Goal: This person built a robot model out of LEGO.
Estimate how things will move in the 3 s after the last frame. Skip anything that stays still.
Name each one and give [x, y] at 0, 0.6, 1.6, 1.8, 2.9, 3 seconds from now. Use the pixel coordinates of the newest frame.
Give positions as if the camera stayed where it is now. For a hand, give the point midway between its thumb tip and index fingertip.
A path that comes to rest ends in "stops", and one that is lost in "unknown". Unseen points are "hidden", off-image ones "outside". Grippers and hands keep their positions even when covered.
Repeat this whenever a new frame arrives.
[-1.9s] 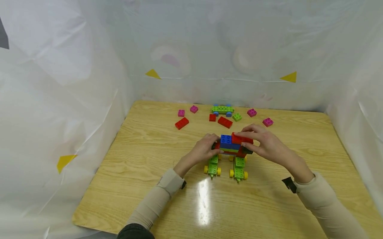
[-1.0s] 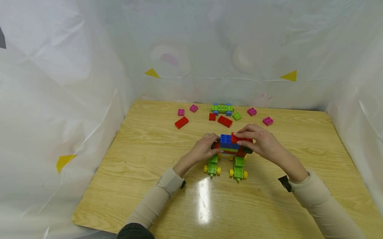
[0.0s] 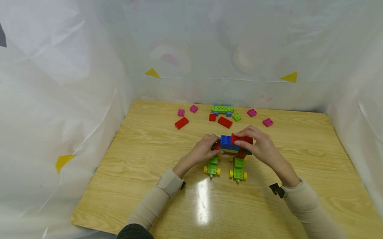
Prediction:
red rectangular brick: [181, 123] [181, 123] [183, 123] [183, 122] [188, 118] hidden
left hand: [224, 147] [224, 145] [184, 120] [185, 120] [191, 118] unknown

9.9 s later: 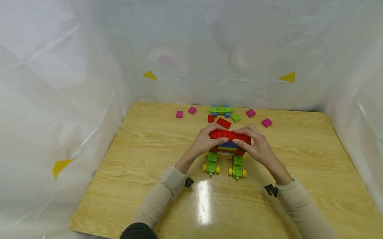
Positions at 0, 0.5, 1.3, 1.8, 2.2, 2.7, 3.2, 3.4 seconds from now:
right hand: [236, 138] [236, 137] [235, 137] [237, 131] [237, 121] [225, 123] [225, 124] unknown

